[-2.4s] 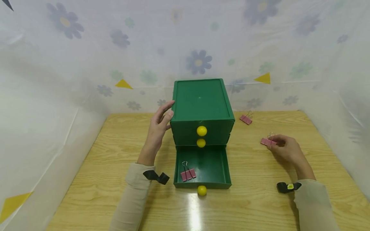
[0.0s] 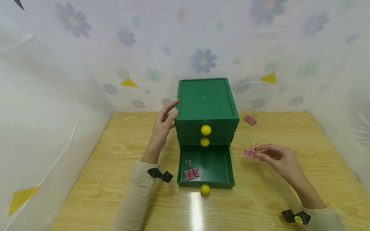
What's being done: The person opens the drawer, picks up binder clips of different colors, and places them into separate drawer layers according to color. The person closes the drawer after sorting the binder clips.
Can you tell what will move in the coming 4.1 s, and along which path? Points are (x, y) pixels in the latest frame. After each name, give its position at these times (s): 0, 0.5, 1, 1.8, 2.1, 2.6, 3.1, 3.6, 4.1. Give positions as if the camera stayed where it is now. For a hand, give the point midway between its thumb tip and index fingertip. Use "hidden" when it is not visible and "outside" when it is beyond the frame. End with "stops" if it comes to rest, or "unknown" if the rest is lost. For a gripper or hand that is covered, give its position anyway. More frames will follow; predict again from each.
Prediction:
pink binder clip: (251, 153) (242, 157) (227, 162) (213, 168) (207, 170) (207, 172) stops
right hand: (258, 153) (247, 157) (233, 161) (217, 167) (210, 168) (210, 169) (211, 170) (221, 159) (237, 148)

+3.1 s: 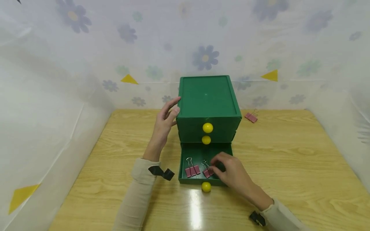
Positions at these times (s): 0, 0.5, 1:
right hand: (212, 168) (222, 157) (239, 146)

